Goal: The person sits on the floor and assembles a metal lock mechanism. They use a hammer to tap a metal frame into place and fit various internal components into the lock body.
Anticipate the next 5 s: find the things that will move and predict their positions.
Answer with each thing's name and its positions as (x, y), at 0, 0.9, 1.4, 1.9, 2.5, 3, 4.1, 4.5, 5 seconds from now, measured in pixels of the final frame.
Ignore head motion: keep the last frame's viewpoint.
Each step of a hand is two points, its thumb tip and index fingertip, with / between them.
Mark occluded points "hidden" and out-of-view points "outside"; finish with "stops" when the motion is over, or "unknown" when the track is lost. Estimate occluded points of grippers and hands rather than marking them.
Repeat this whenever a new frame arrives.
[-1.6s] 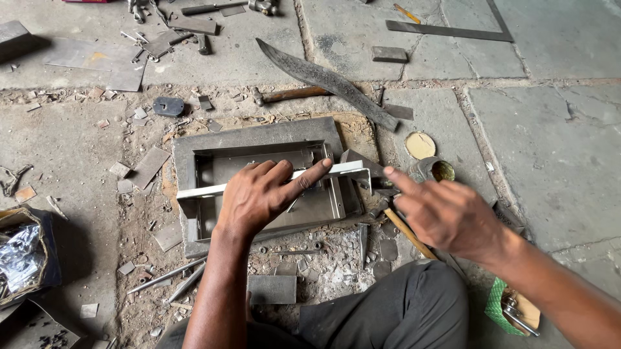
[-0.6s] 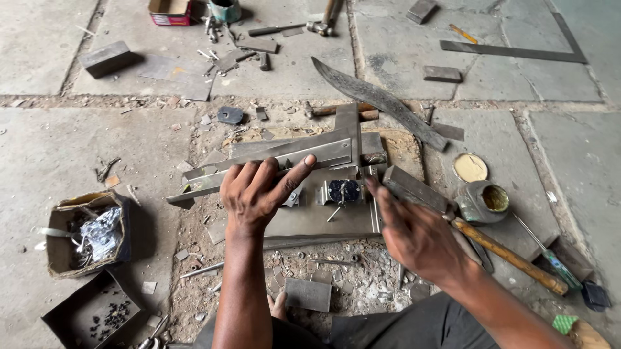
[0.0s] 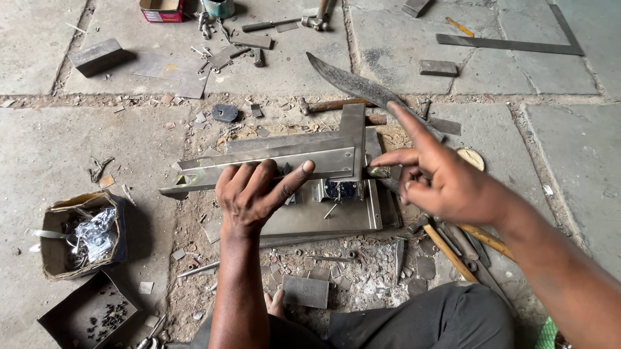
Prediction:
L-shaped metal bolt plate: (277, 165) (276, 175) (275, 170) (290, 175) (281, 174) (286, 178) stops
left hand: (290, 163)/(312, 160) (281, 166)/(291, 161) (293, 163)/(301, 149) (303, 159)/(302, 141) (292, 159)/(294, 139) (292, 154)/(278, 133) (296, 157)/(286, 134) (293, 154)/(276, 131) (289, 155)/(278, 127)
right hand: (411, 187)/(400, 105) (517, 217)/(507, 180) (514, 203)/(515, 166) (429, 206)/(451, 170) (421, 189)/(418, 165) (431, 204)/(431, 153) (423, 187)/(417, 159) (438, 200)/(433, 144) (428, 192)/(433, 168)

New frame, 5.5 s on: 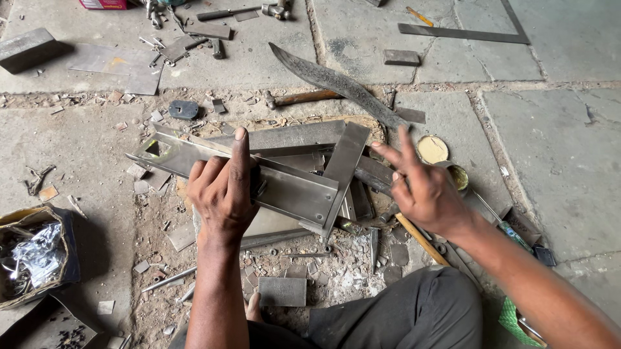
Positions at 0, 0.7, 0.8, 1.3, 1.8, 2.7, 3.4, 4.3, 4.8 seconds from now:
L-shaped metal bolt plate: (249, 182) (250, 177) (250, 176) (243, 178) (275, 185) (245, 174) (244, 175) (237, 174) (239, 168)
left hand: (253, 153)/(237, 128) (252, 156)/(230, 124) (252, 155)/(231, 123) (236, 154)/(224, 128) (260, 159)/(253, 130) (239, 152)/(214, 123) (235, 155)/(210, 122) (233, 152)/(203, 126) (233, 159)/(190, 118)
right hand: (399, 173)/(407, 134) (399, 183)/(414, 152) (390, 180)/(385, 163) (379, 176)/(363, 159) (302, 148)/(282, 109) (371, 180)/(416, 133) (352, 172)/(350, 151) (389, 157)/(379, 105) (356, 156)/(354, 139)

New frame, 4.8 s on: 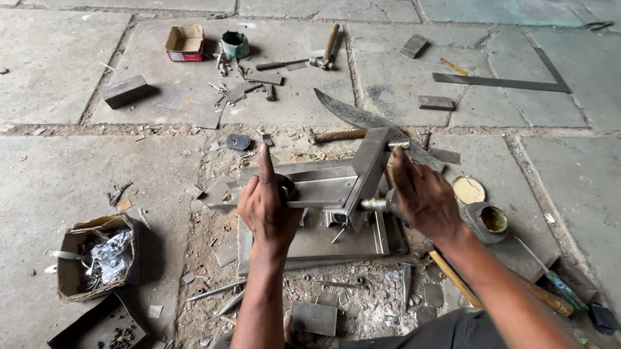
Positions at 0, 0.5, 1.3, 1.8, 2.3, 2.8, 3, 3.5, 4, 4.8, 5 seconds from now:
L-shaped metal bolt plate: (294, 191) (293, 185) (322, 198) (314, 196) (323, 199) (317, 204) (317, 206) (314, 204) (309, 203) (313, 207) (311, 208)
left hand: (289, 183)/(258, 148) (296, 188)/(251, 139) (315, 175)/(301, 170) (321, 186)/(298, 176) (325, 188)/(291, 182) (302, 181)/(288, 173) (237, 177)/(228, 165) (173, 180)/(168, 161) (266, 184)/(251, 173) (293, 238)/(275, 228) (286, 236)/(269, 232)
right hand: (402, 185)/(400, 169) (414, 196)/(400, 178) (351, 267)/(346, 248) (371, 207)/(348, 197) (366, 211)/(354, 183) (359, 219)/(348, 192) (355, 218)/(343, 192) (346, 220)/(336, 193) (315, 218)/(314, 197) (301, 219)/(304, 217) (299, 221)/(303, 218)

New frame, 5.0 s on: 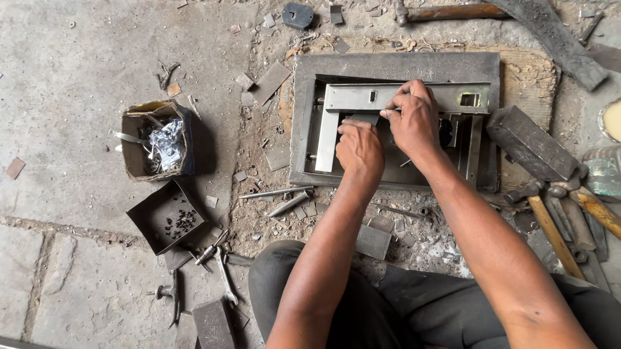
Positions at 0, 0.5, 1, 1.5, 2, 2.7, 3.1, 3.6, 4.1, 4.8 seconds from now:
left hand: (363, 130)/(343, 121) (364, 132)/(357, 136) (345, 118)/(342, 123) (299, 122)/(292, 123) (343, 147)/(322, 133) (345, 146)/(315, 126) (341, 146)/(311, 123) (315, 124)/(304, 129) stops
right hand: (383, 114)/(388, 111) (380, 115)/(387, 112) (379, 117)/(386, 113) (380, 116)/(384, 116) (377, 115)/(385, 115) (377, 116)/(385, 114) (379, 116)/(386, 114) (348, 152)/(357, 143) (339, 161)/(351, 152) (330, 164)/(334, 151)

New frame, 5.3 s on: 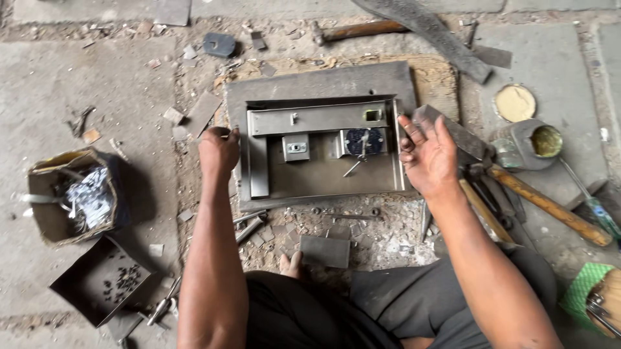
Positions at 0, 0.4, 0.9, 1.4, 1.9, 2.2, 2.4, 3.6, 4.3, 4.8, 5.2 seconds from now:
L-shaped metal bolt plate: (315, 118) (309, 115) (308, 114) (306, 114) (308, 113) (309, 116) (307, 117) (319, 115) (329, 112) (335, 111) (347, 105)
left hand: (235, 130)/(228, 133) (237, 131)/(229, 133) (238, 129)/(231, 134) (238, 130)/(231, 135) (238, 129)/(226, 131) (227, 120)/(224, 123) (226, 123)/(224, 122) (265, 143)/(216, 107) (275, 139)/(214, 103) (279, 141)/(227, 100) (340, 134)/(328, 94)
right hand: (443, 115)/(418, 113) (422, 118)/(394, 119) (374, 131)/(398, 107) (392, 145)/(376, 108) (394, 149)/(387, 118) (385, 136)/(398, 111) (370, 143)/(373, 121) (367, 141)/(380, 123) (369, 137)/(387, 123) (377, 134)/(388, 119) (371, 136)/(380, 119)

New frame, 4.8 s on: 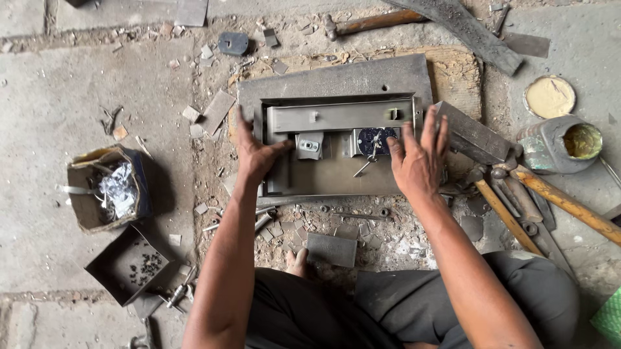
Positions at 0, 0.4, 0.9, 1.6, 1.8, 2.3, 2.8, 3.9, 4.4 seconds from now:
L-shaped metal bolt plate: (340, 116) (342, 115) (342, 115) (342, 115) (342, 115) (343, 117) (337, 121) (338, 116) (353, 108)
small metal keys: (373, 154) (373, 154) (361, 152) (365, 149) (367, 150) (379, 138) stops
left hand: (288, 145)/(239, 106) (344, 141)/(332, 100) (363, 136)/(352, 135) (367, 138)/(354, 144) (381, 116)/(352, 143) (383, 157)/(345, 114) (382, 159)/(344, 115) (386, 163)/(348, 114) (384, 148)/(356, 105)
right hand: (389, 138)/(404, 122) (383, 140)/(395, 121) (379, 137)/(390, 115) (380, 136)/(389, 116) (380, 135)/(389, 115) (411, 136)/(439, 96) (403, 142)/(422, 102) (404, 67)/(428, 56) (423, 134)/(422, 130)

